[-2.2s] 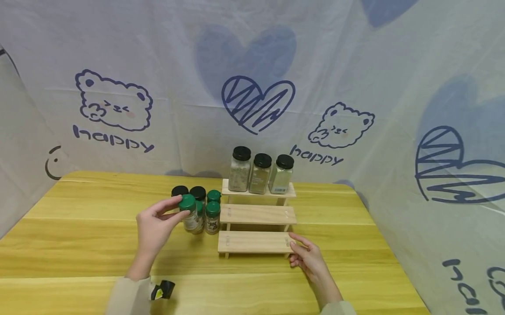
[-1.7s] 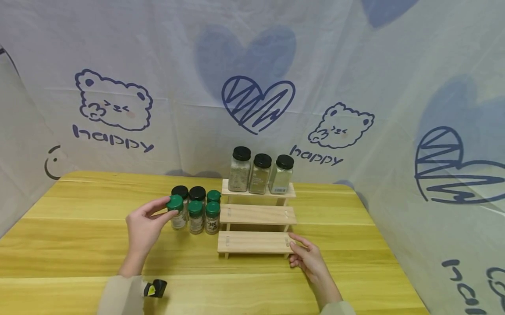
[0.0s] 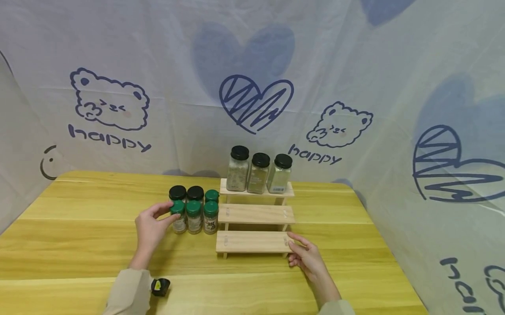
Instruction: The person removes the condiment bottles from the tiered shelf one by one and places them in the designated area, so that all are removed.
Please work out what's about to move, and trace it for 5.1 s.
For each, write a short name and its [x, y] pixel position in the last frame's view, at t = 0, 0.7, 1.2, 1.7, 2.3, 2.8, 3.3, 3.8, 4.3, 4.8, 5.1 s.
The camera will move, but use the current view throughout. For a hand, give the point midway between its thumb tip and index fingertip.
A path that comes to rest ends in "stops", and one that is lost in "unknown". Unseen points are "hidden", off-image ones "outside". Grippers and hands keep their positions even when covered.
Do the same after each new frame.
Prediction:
left hand: [180, 205] [178, 205] [180, 205] [186, 204] [205, 207] [214, 204] [220, 197] [226, 188] [229, 178] [232, 165] [235, 161]

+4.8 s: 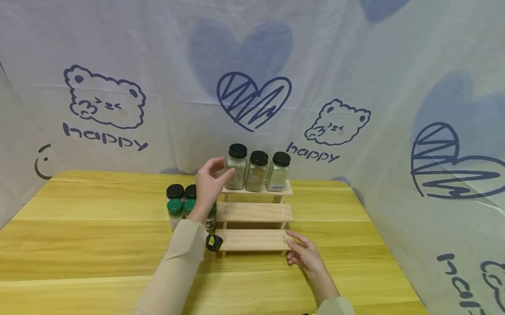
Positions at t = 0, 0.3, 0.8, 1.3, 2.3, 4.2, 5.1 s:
black-lidded jar of pale spice: [236, 167] [236, 167] [236, 167] [235, 168] [232, 172] [214, 208] [205, 219]
left hand: [230, 163] [233, 160] [234, 156] [234, 158] [231, 164] [213, 201] [204, 213]

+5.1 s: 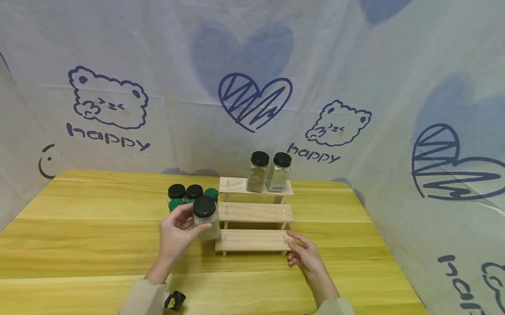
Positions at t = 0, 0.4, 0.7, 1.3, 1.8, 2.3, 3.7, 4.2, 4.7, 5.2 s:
black-lidded jar of pale spice: [206, 219] [205, 222] [204, 226] [206, 230] [206, 232] stops
left hand: [205, 212] [204, 216] [204, 219] [208, 224] [208, 224] [207, 224] [205, 222] [201, 222] [200, 229] [211, 228]

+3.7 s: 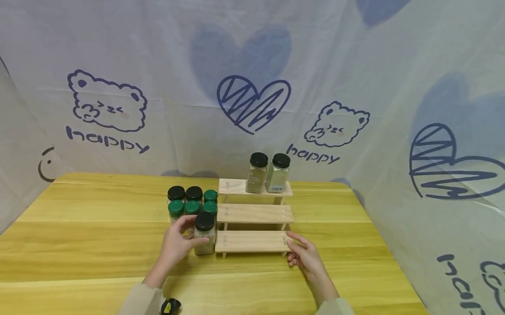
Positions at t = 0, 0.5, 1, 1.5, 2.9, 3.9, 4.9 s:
left hand: [205, 223] [201, 224] [200, 231] [211, 230] [234, 202] [247, 173] [255, 161]

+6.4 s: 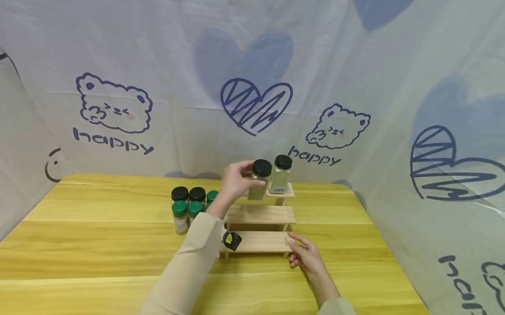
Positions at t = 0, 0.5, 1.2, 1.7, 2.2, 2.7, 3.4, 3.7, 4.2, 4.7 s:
black-lidded jar of brown spice: [259, 179] [252, 190] [240, 220] [220, 239] [197, 241] [178, 237] [185, 236] stops
left hand: [260, 171] [254, 180] [241, 210] [224, 227] [200, 232] [181, 227] [188, 226] [187, 228] [186, 224] [182, 223]

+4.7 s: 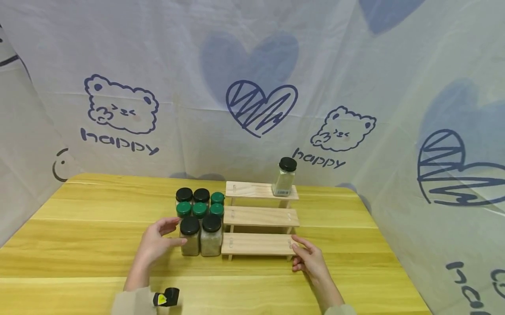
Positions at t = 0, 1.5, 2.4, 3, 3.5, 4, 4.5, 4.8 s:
left hand: [186, 224] [228, 213] [261, 192] [275, 180] [280, 172] stops

